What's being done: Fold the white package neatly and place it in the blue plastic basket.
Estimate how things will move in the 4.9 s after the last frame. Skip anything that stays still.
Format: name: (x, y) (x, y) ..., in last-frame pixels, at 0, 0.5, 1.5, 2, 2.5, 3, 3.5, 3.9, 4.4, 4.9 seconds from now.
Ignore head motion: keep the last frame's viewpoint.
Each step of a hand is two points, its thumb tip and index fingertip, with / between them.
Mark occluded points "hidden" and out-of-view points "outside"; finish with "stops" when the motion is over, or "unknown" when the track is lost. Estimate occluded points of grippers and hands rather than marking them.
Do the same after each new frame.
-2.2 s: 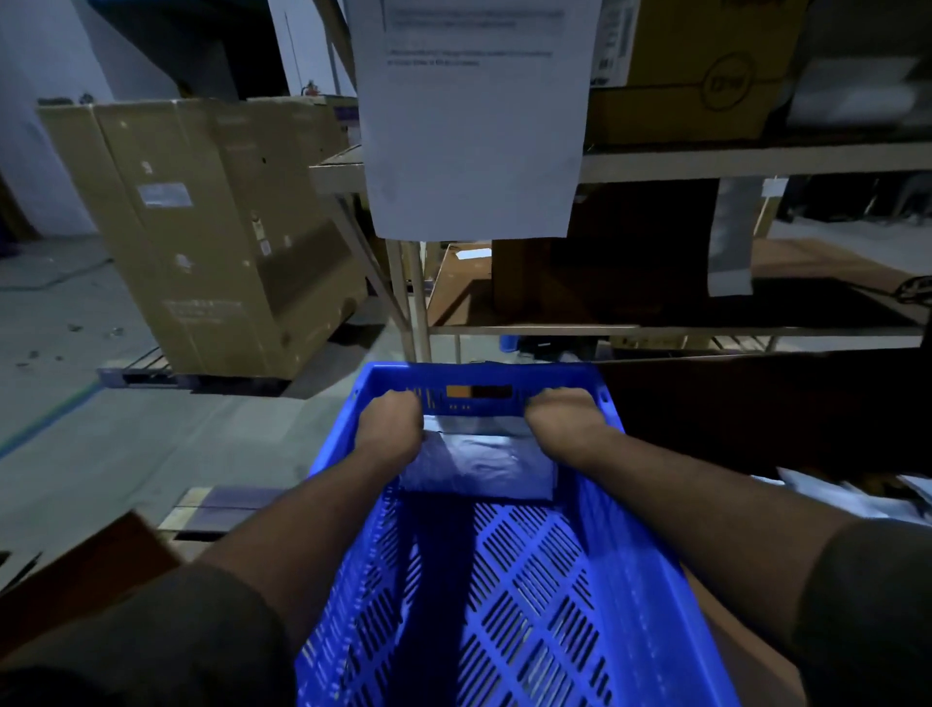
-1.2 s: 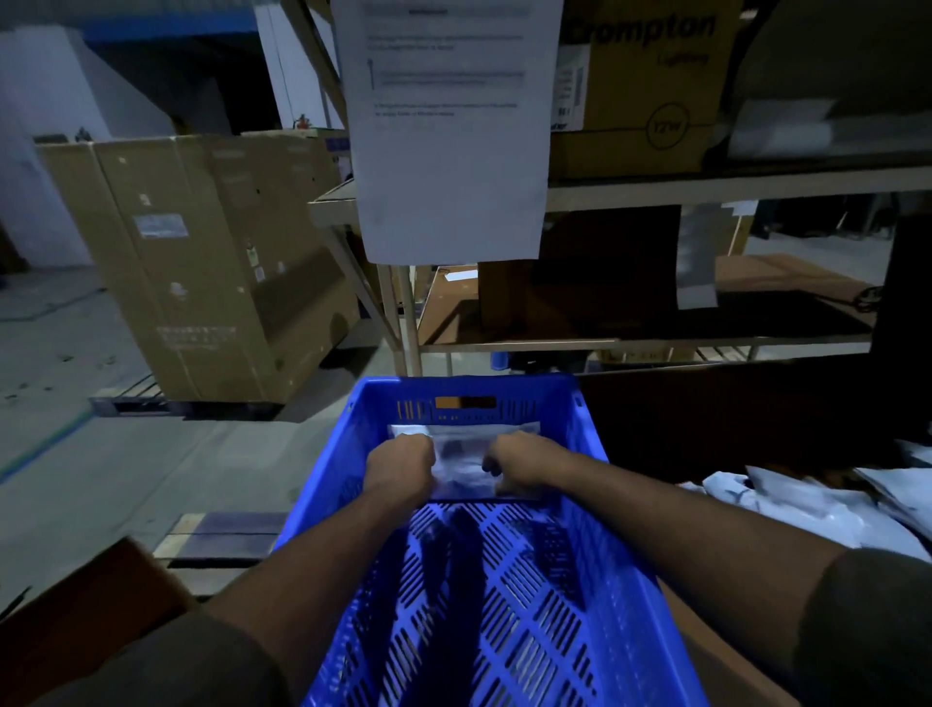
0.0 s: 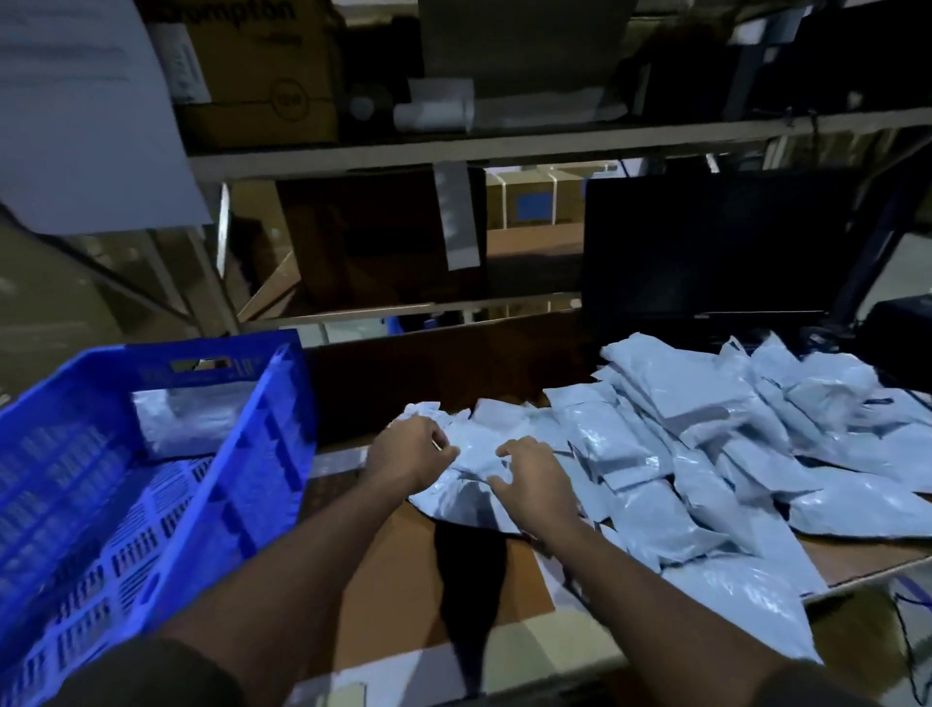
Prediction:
white plastic mailer package: (478, 445) (459, 446) (449, 580) (442, 592) (441, 590) (454, 597) (461, 604) stops
left hand: (457, 448)/(445, 455) (412, 458)/(405, 472) (437, 619)/(433, 596) (446, 635)/(431, 562) (416, 579)/(420, 546) (434, 602)/(430, 561) (432, 600)/(416, 561) (433, 602)/(401, 542) (442, 621)/(432, 558) (446, 628)/(436, 564)
right hand: (486, 471)/(498, 448) (515, 452)/(499, 451) (472, 599)/(454, 574) (471, 626)/(455, 586) (469, 589)/(458, 561) (459, 594)/(459, 563) (445, 606)/(467, 551) (477, 612)/(507, 536) (468, 601)/(481, 588) (463, 614)/(476, 602)

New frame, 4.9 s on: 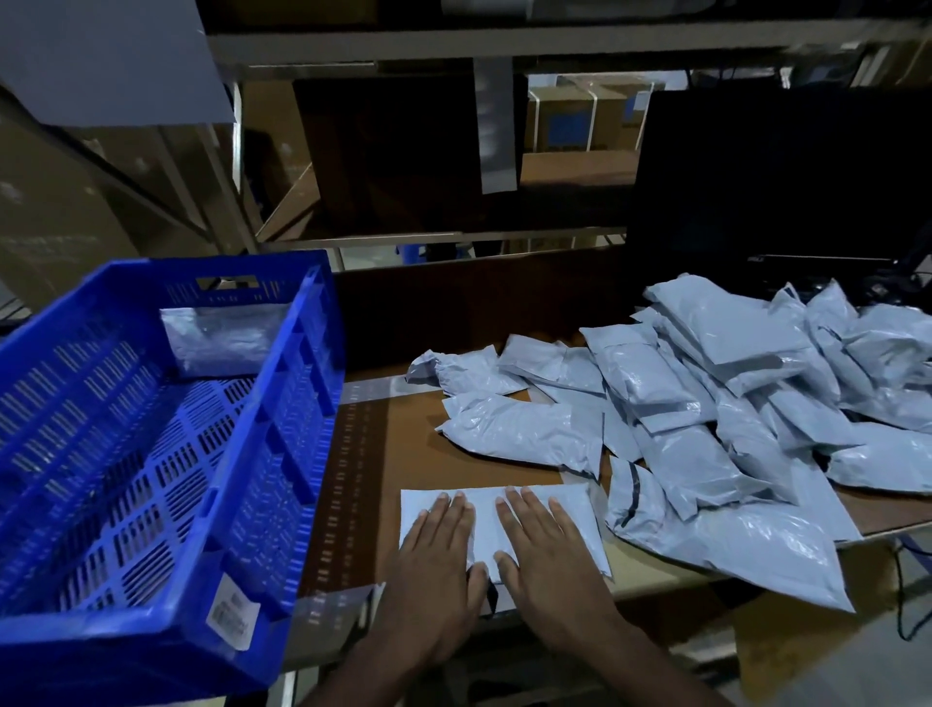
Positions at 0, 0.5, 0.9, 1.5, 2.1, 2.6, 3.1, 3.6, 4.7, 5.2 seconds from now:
white plastic mailer package: (498, 535) (499, 534) (500, 536) (495, 545) (487, 493) (493, 528) (483, 527) (490, 530) (486, 553) (476, 464)
left hand: (483, 551)/(470, 493) (482, 533)/(463, 480) (481, 535)/(448, 474) (473, 555)/(450, 485) (421, 508)/(420, 460) (444, 517)/(397, 452) (455, 542)/(452, 510) (460, 538)/(456, 478) (426, 583)/(442, 543) (378, 414)/(384, 420)
right hand: (499, 540)/(507, 529) (492, 530)/(510, 507) (519, 547)/(553, 479) (523, 582)/(526, 533) (535, 508)/(541, 460) (541, 519)/(548, 471) (464, 533)/(483, 498) (510, 536)/(547, 471) (559, 561)/(538, 529) (577, 399)/(558, 411)

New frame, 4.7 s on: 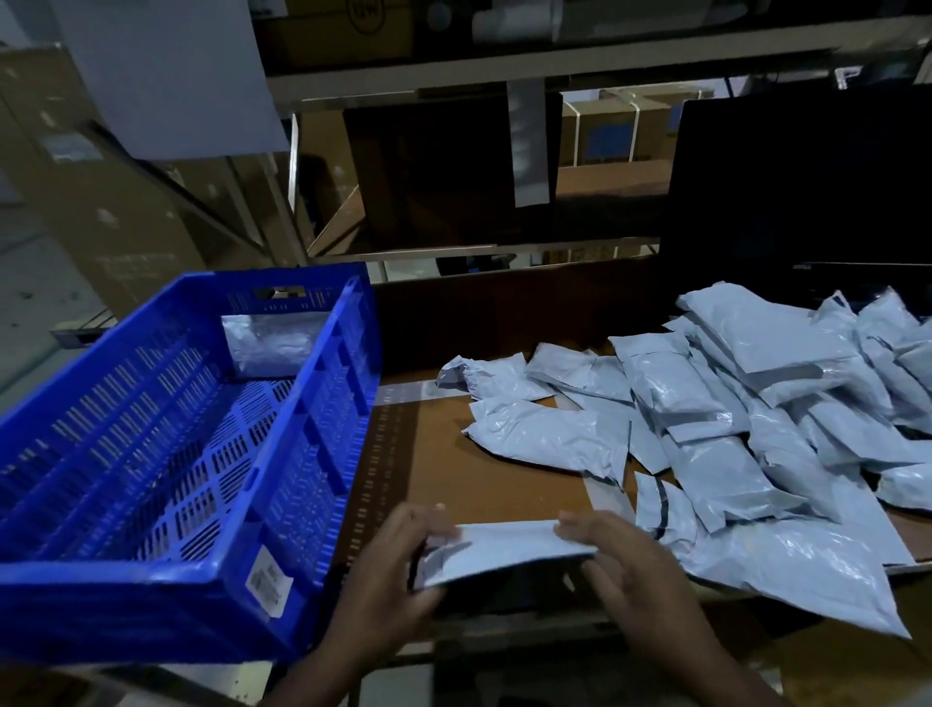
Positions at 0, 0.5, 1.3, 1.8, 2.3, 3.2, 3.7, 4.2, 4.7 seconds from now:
white plastic mailer package: (502, 548) (488, 458) (155, 352) (237, 360) (276, 356) (264, 353) stops
white mailer package with black stripe: (779, 561) (779, 561) (779, 561) (779, 561) (779, 561) (779, 561) (779, 561) (760, 553) (702, 539)
left hand: (444, 573)/(459, 534) (399, 406)/(405, 413) (21, 327)/(22, 320) (170, 335)/(166, 332) (213, 328)/(219, 329) (278, 298)/(273, 298) (525, 393)/(515, 385) (677, 530)/(673, 491) (632, 539)/(654, 494)
right hand: (575, 561)/(552, 527) (591, 400)/(573, 412) (238, 296)/(238, 290) (293, 321)/(293, 320) (318, 318)/(320, 320) (308, 298)/(314, 297) (560, 424)/(562, 420) (727, 596)/(717, 552) (720, 565)/(698, 516)

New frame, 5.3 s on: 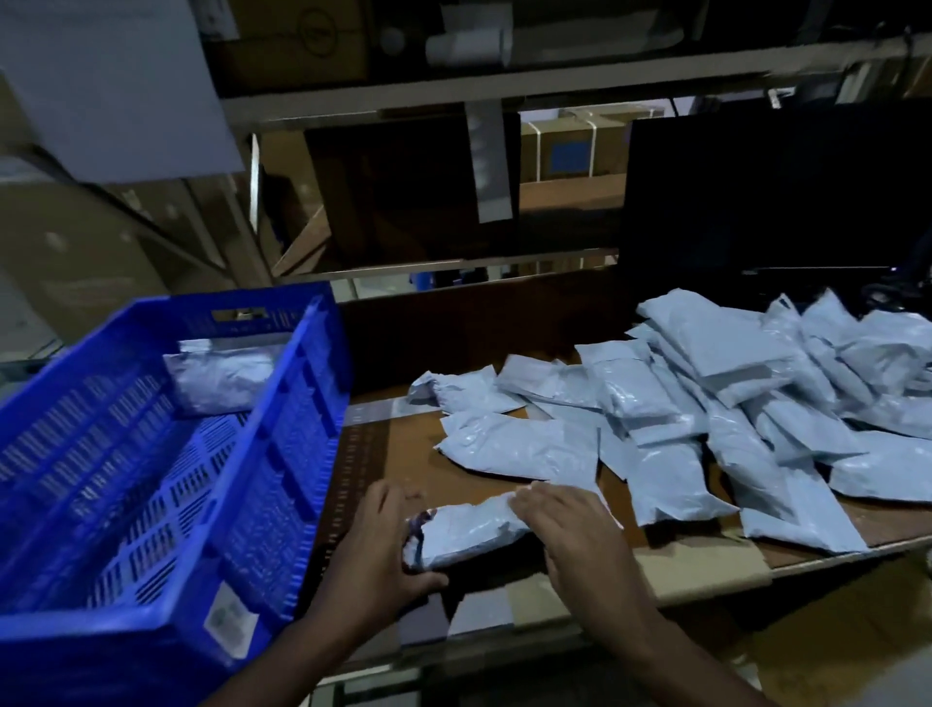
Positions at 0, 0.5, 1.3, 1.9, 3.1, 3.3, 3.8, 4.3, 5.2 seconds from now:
left hand: (454, 577)/(430, 495) (489, 526)/(481, 484) (480, 543)/(472, 487) (464, 536)/(453, 484) (474, 528)/(487, 510) (473, 534)/(463, 504) (474, 541)/(457, 488) (478, 561)/(476, 502) (481, 534)/(471, 500)
right hand: (553, 547)/(513, 506) (498, 532)/(498, 509) (493, 544)/(494, 513) (518, 542)/(527, 484) (481, 516)/(483, 487) (481, 536)/(494, 507) (516, 541)/(554, 482) (505, 539)/(505, 503) (486, 532)/(490, 519)

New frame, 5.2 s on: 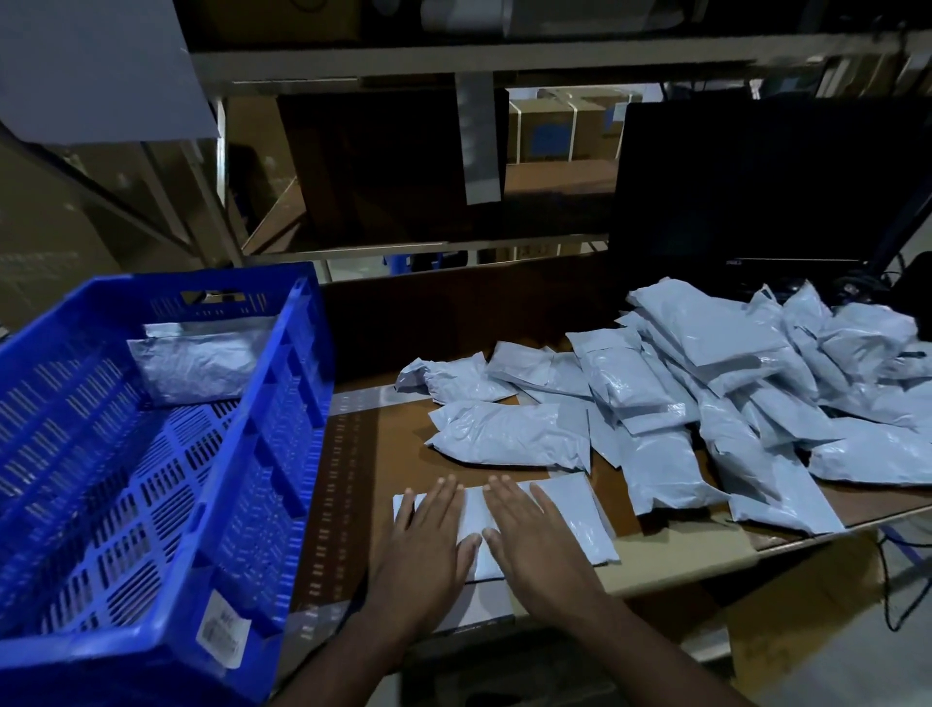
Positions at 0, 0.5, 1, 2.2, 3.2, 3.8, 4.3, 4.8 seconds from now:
white mailer package with black stripe: (501, 528) (503, 532) (496, 550) (489, 536) (495, 540) (493, 538) (493, 542) (486, 546)
left hand: (479, 526)/(465, 490) (475, 538)/(460, 481) (493, 618)/(467, 504) (486, 544)/(478, 489) (477, 549)/(443, 484) (475, 563)/(468, 501) (461, 546)/(452, 494) (446, 528)/(431, 478)
right hand: (483, 524)/(485, 510) (535, 537)/(563, 473) (544, 599)/(538, 531) (479, 535)/(490, 509) (522, 540)/(552, 473) (477, 553)/(489, 527) (524, 555)/(526, 489) (527, 531)/(546, 484)

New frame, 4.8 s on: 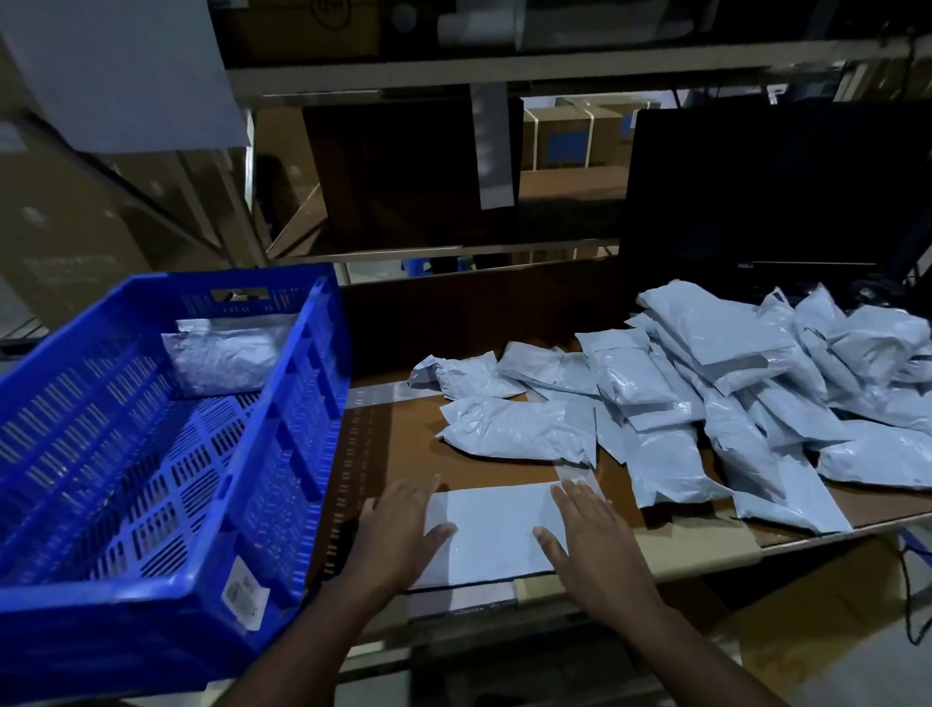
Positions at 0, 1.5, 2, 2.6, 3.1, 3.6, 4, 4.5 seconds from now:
white mailer package with black stripe: (492, 534) (289, 391) (225, 386) (294, 378) (292, 380) (295, 376) (240, 366) (240, 366)
left hand: (454, 515)/(441, 468) (65, 338)/(86, 341) (58, 354)/(45, 356) (167, 342)/(169, 340) (163, 336)/(164, 332) (225, 351)/(221, 336) (336, 309)/(327, 307) (579, 404)/(565, 398)
right hand: (531, 519)/(552, 477) (347, 323)/(346, 328) (233, 341)/(236, 330) (294, 315)/(286, 320) (278, 315)/(278, 319) (264, 345)/(265, 341) (368, 346)/(373, 336) (657, 427)/(660, 413)

